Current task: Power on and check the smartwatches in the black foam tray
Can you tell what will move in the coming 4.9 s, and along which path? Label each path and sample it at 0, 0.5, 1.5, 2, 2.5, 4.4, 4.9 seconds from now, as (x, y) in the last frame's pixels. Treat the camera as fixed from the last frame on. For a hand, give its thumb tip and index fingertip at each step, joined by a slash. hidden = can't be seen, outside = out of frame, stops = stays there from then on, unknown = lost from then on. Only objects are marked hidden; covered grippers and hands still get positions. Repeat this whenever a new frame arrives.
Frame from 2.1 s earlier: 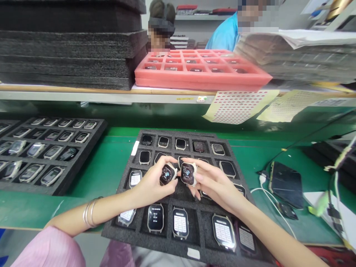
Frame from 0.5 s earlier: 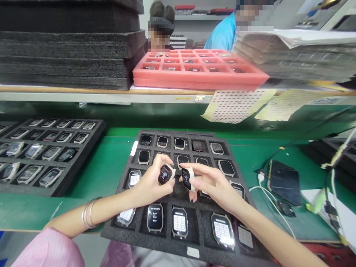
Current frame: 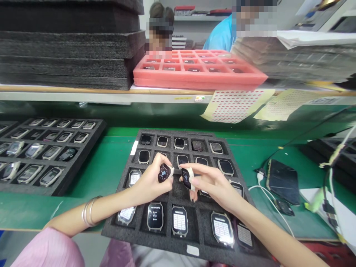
black foam tray of watches: (182, 188) (182, 188) (182, 188) (182, 188) (182, 188) (182, 199) (185, 200)
silver square smartwatch: (165, 173) (163, 172) (170, 171) (168, 169) (168, 169) (154, 199) (154, 199)
silver square smartwatch: (187, 178) (187, 178) (192, 174) (191, 174) (184, 205) stops
silver square smartwatch: (144, 156) (144, 156) (144, 156) (144, 156) (144, 156) (144, 156) (159, 168)
silver square smartwatch: (225, 167) (225, 167) (225, 167) (225, 167) (225, 167) (235, 178) (232, 168)
left hand: (170, 177)/(170, 168) (169, 177)/(167, 167) (169, 167)/(177, 161) (168, 167)/(174, 157) (172, 167)/(173, 157) (138, 167)/(137, 167) unknown
right hand: (189, 179)/(180, 167) (189, 179)/(180, 166) (191, 172)/(184, 156) (187, 181)/(184, 159) (190, 180)/(185, 163) (235, 169)/(233, 172) (230, 161)/(208, 150)

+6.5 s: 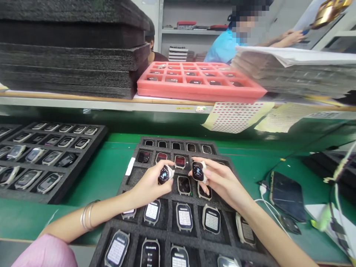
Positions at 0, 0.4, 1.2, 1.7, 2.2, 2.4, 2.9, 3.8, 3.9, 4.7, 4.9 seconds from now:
silver square smartwatch: (165, 175) (166, 178) (165, 176) (165, 176) (168, 172) (168, 173) (172, 179) (166, 180) stops
silver square smartwatch: (199, 171) (200, 175) (200, 178) (200, 178) (193, 171) (192, 171) (196, 177) (193, 184) (193, 184) stops
left hand: (171, 180)/(176, 165) (171, 182)/(176, 168) (170, 181)/(176, 166) (170, 181)/(175, 165) (171, 174)/(172, 157) (169, 171)/(172, 160) (172, 179)/(177, 168) (172, 186)/(176, 172) (171, 188)/(176, 175) (171, 184)/(176, 171) (171, 184)/(176, 171)
right hand: (202, 169)/(192, 158) (202, 174)/(192, 160) (202, 176)/(192, 162) (201, 176)/(191, 163) (197, 166)/(187, 160) (194, 166)/(186, 157) (197, 173)/(190, 162) (195, 184)/(185, 169) (196, 185)/(186, 171) (197, 183)/(186, 169) (196, 183)/(186, 167)

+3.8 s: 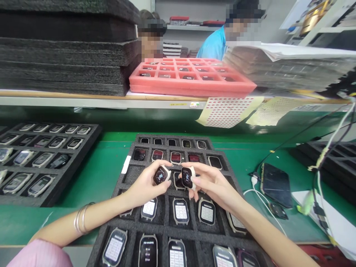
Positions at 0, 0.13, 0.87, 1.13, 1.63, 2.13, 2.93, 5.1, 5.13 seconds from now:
silver square smartwatch: (161, 175) (161, 176) (161, 174) (161, 175) (160, 176) (165, 173) (169, 177) hidden hidden
silver square smartwatch: (188, 177) (189, 178) (191, 179) (190, 178) (190, 179) (189, 176) (193, 176) (197, 185) (196, 185)
right hand: (190, 177)/(181, 164) (191, 178)/(182, 165) (192, 177)/(181, 163) (192, 176)/(181, 162) (191, 179)/(180, 164) (194, 174)/(182, 158) (191, 172)/(183, 159) (200, 192)/(180, 171) (200, 192)/(180, 171)

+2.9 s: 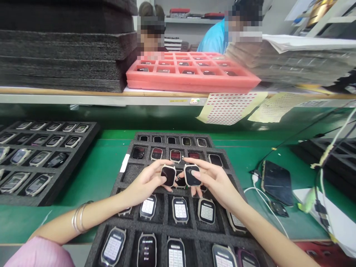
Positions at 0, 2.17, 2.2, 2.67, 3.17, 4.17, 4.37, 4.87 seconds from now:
silver square smartwatch: (168, 176) hidden hidden hidden (159, 181) (166, 175) (167, 176) (163, 177)
silver square smartwatch: (192, 175) (197, 184) (196, 184) (196, 193) (198, 189) (188, 175) (189, 177) (184, 175)
right hand: (191, 171)/(183, 157) (199, 191)/(180, 170) (200, 192)/(179, 169) (201, 206)/(179, 174) (200, 199)/(181, 171) (188, 174)/(180, 160) (190, 172)/(180, 160) (188, 175)/(180, 162)

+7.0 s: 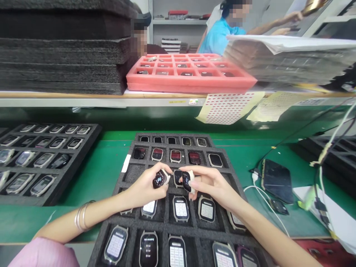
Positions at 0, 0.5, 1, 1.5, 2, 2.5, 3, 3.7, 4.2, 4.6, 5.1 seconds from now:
silver square smartwatch: (161, 178) (158, 177) (163, 175) (167, 177) (167, 178) (167, 177) (166, 179) (149, 166) (156, 164) (159, 178) (159, 179)
silver square smartwatch: (187, 181) (188, 182) (186, 180) (187, 178) (188, 179) (217, 178) hidden hidden hidden (226, 182) (226, 182)
silver square smartwatch: hidden hidden hidden hidden hidden (199, 181) (199, 181) (194, 180) (189, 179) (184, 177) (184, 180)
left hand: (166, 186)/(171, 175) (164, 182)/(169, 171) (170, 185)/(171, 165) (167, 180)/(175, 165) (168, 180)/(176, 167) (170, 178)/(173, 168) (172, 176)/(173, 169) (156, 181)/(154, 157) (167, 173)/(163, 155) (165, 184)/(169, 173) (164, 185)/(168, 173)
right hand: (187, 184)/(179, 171) (189, 183)/(180, 170) (189, 180)/(178, 165) (187, 177)/(179, 161) (185, 177)/(179, 162) (213, 187)/(205, 168) (202, 183)/(195, 176) unknown

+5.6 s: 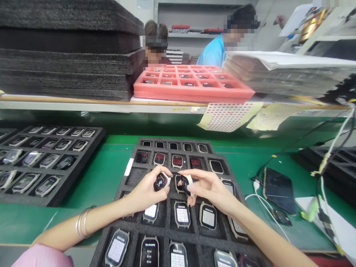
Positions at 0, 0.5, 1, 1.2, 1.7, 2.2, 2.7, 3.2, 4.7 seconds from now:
silver square smartwatch: (186, 184) (188, 182) (187, 182) (188, 178) (190, 177) (187, 180) (186, 180) (186, 183) (187, 185)
left hand: (166, 187)/(171, 176) (166, 184)/(170, 172) (172, 183)/(172, 164) (170, 176)/(174, 167) (168, 179)/(174, 169) (168, 187)/(171, 176) (167, 187)/(170, 175) stops
right hand: (188, 186)/(179, 171) (189, 184)/(180, 172) (189, 179)/(178, 165) (189, 173)/(179, 163) (190, 177)/(182, 160) (188, 181)/(179, 169) (188, 182)/(178, 166) (187, 183)/(177, 171) (187, 187)/(177, 173)

